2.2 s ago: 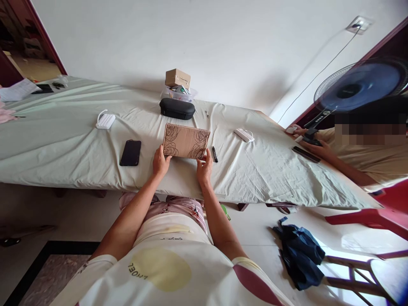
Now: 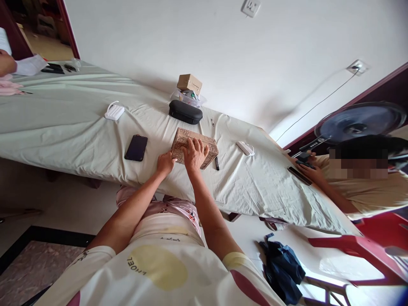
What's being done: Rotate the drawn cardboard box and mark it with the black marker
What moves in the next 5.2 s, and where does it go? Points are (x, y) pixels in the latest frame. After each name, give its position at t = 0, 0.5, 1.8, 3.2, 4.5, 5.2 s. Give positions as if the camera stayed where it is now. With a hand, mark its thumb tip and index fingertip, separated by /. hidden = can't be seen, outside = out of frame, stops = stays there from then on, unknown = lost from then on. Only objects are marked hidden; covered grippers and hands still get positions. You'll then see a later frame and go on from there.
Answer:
black marker: (217, 162) (217, 162) (221, 162) (219, 153) (215, 160) (215, 159)
dark smartphone: (136, 148) (136, 148) (136, 148) (136, 148) (138, 143) (149, 147)
left hand: (174, 159)/(173, 154) (175, 159)/(173, 154) (174, 159)/(172, 156) (174, 159)/(172, 155) (144, 153)/(127, 147) (142, 146)/(139, 150)
right hand: (183, 146)/(187, 139) (183, 148)/(188, 139) (216, 166)/(216, 162) (216, 159)/(216, 156) (213, 162)/(213, 158) (216, 161)/(217, 157)

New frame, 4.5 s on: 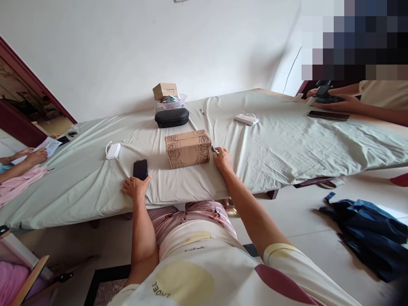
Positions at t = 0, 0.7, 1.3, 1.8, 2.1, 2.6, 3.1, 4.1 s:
dark smartphone: (140, 170) (149, 170) (150, 167) (176, 166) (174, 164) (162, 165) (154, 169) (140, 177)
left hand: (149, 176)/(134, 178) (143, 171)/(143, 176) (149, 175)/(147, 173) (170, 175)/(171, 171) (169, 176)/(170, 171) (157, 175)/(157, 171) unknown
right hand: (215, 153)/(215, 149) (218, 151)/(218, 147) (234, 149)/(238, 143) (192, 176)/(187, 173) (186, 182)/(184, 177) (194, 171)/(193, 168) (203, 146)/(204, 137) (202, 155)/(204, 147)

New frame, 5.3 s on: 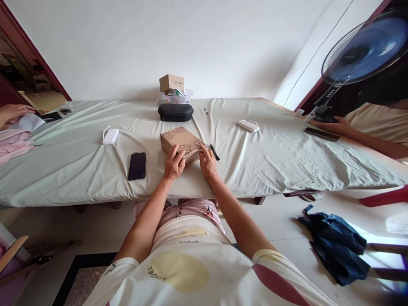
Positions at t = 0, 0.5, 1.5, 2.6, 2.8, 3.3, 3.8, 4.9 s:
left hand: (185, 159)/(185, 151) (174, 154)/(175, 146) (178, 160)/(178, 164) (175, 157)/(171, 151) (176, 155)/(172, 153) (175, 152)/(168, 148) stops
right hand: (200, 153)/(199, 145) (197, 154)/(199, 154) (196, 159)/(196, 157) (196, 156)/(199, 153) (194, 159)/(198, 160) (188, 164)/(197, 163) stops

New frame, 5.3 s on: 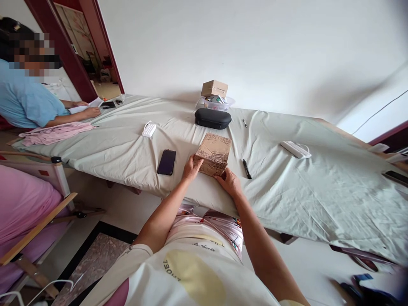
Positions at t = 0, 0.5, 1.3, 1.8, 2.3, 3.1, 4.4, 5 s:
left hand: (202, 158)/(197, 153) (202, 158)/(198, 153) (202, 158)/(198, 154) (201, 158)/(198, 154) (209, 164)/(193, 147) (209, 168)/(211, 161) (213, 169)/(196, 152) (202, 162)/(195, 155)
right hand: (215, 176)/(223, 176) (215, 175)/(223, 176) (216, 176)/(223, 177) (215, 177)/(222, 178) (211, 180)/(214, 181) (218, 172)/(217, 162) (221, 171)/(243, 160) (244, 171)/(248, 164)

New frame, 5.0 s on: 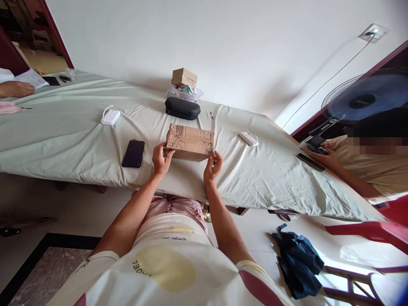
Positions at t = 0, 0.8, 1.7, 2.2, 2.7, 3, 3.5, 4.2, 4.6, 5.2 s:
left hand: (173, 150)/(166, 143) (170, 155)/(165, 148) (171, 150)/(166, 142) (183, 160)/(187, 151) (183, 160)/(184, 148) (188, 166)/(188, 151) (177, 159)/(183, 151) (176, 156)/(173, 149) (178, 157)/(175, 146) (181, 158)/(178, 144)
right hand: (210, 158)/(214, 151) (198, 163)/(200, 158) (208, 158)/(212, 153) (192, 161)/(192, 153) (203, 160)/(203, 152) (188, 166)/(185, 157) (207, 158)/(210, 151) (201, 159)/(204, 153) (203, 159)/(207, 154) (196, 159)/(196, 165)

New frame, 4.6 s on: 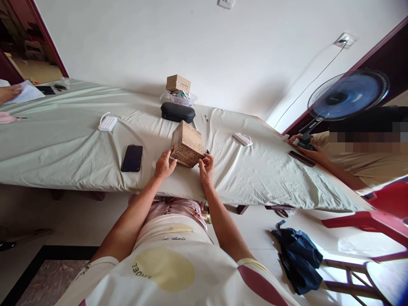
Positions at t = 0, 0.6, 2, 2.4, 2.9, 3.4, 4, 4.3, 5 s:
left hand: (175, 159)/(172, 148) (178, 160)/(176, 146) (178, 160)/(171, 145) (181, 160)/(174, 151) (170, 153)/(159, 143) (181, 161)/(182, 151) (170, 156)/(173, 149) (167, 154)/(165, 147) (175, 161)/(162, 145)
right hand: (200, 159)/(204, 155) (193, 160)/(193, 166) (195, 157)/(198, 148) (196, 159)/(199, 159) (182, 170)/(181, 171) (181, 167)/(180, 156) (200, 160)/(204, 149) (200, 162)/(206, 149) (192, 161)/(207, 151)

